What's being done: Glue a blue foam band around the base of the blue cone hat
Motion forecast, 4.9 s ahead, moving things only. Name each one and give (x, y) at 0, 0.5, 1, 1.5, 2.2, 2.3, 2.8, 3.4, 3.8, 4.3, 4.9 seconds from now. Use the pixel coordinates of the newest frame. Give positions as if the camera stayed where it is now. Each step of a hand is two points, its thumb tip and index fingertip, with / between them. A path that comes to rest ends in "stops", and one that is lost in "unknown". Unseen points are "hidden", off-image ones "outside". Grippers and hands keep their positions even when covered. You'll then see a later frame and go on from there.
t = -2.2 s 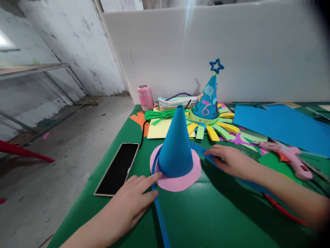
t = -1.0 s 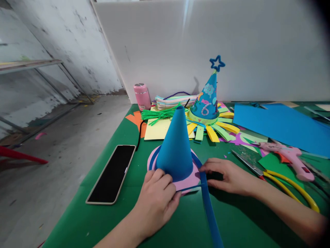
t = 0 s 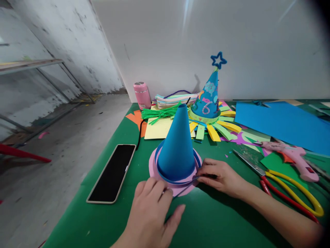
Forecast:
blue foam strip: (180, 184) (176, 194) (177, 190) (188, 185) (194, 179) (195, 177) (192, 178) (174, 184) (157, 159) (158, 160) (174, 185)
left hand: (179, 201)/(176, 195) (160, 211)/(158, 221) (163, 182)/(158, 163) (176, 187)/(179, 191) (178, 184)/(179, 191) (181, 185)/(183, 190) (186, 184)/(187, 187) (152, 189)/(156, 194) (188, 187)/(187, 177) (185, 183)/(188, 182) (162, 183)/(172, 185)
right hand: (200, 180)/(195, 179) (196, 189)/(191, 188) (198, 185)/(193, 184) (200, 185)/(192, 178) (201, 183)/(197, 159) (199, 183)/(196, 159) (197, 178)/(193, 161) (195, 177)/(193, 166) (193, 177)/(192, 168) (195, 178)/(193, 168) (203, 167)/(195, 148)

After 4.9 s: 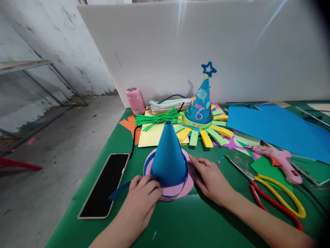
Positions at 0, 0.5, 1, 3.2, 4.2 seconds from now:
blue foam strip: (168, 197) (149, 168) (150, 171) (172, 195) (174, 203)
right hand: (196, 176)/(188, 157) (195, 190)/(193, 159) (187, 201)/(187, 158) (190, 185)/(186, 148) (186, 202)/(182, 200)

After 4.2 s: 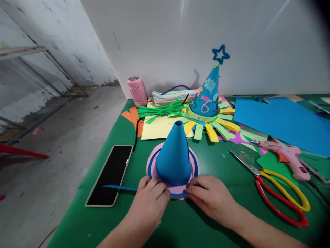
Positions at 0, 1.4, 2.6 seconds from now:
blue foam strip: (178, 195) (184, 186) (184, 188)
left hand: (167, 195)/(172, 196) (173, 193)/(180, 191) (172, 193)/(178, 189)
right hand: (190, 195)/(186, 193) (189, 150)/(185, 151) (192, 152)/(190, 153)

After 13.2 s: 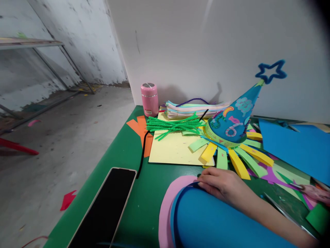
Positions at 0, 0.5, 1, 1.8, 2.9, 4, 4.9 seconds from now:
blue foam strip: (174, 203) (175, 211) (179, 218) outside (184, 224) (183, 221) (184, 221)
scissors with red and yellow handles: (284, 212) (284, 212) (284, 212) (289, 224) outside outside outside
right hand: (201, 184)/(198, 185) (202, 184)/(198, 186) (206, 188)/(201, 177) outside unknown

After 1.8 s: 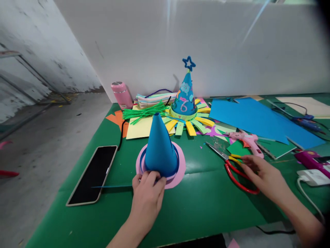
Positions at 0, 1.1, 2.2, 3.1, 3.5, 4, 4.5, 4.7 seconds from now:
blue foam strip: (173, 178) (144, 161) (143, 159) (143, 159) (144, 160) (156, 176) (167, 173) (166, 173)
scissors with red and yellow handles: (232, 164) (218, 191) (210, 173) (232, 177) stops
left hand: (161, 181)/(167, 181) (168, 175)/(171, 174) (167, 175)/(171, 175) (168, 174)/(171, 176) (169, 174)/(171, 176) (156, 184)/(155, 187) (164, 178)/(165, 180) (163, 178)/(164, 180)
right hand: (243, 165)/(241, 159) (224, 203)/(210, 198) (213, 177)/(214, 168) (241, 184)/(239, 174) (174, 174)/(172, 173) (174, 171)/(172, 174) stops

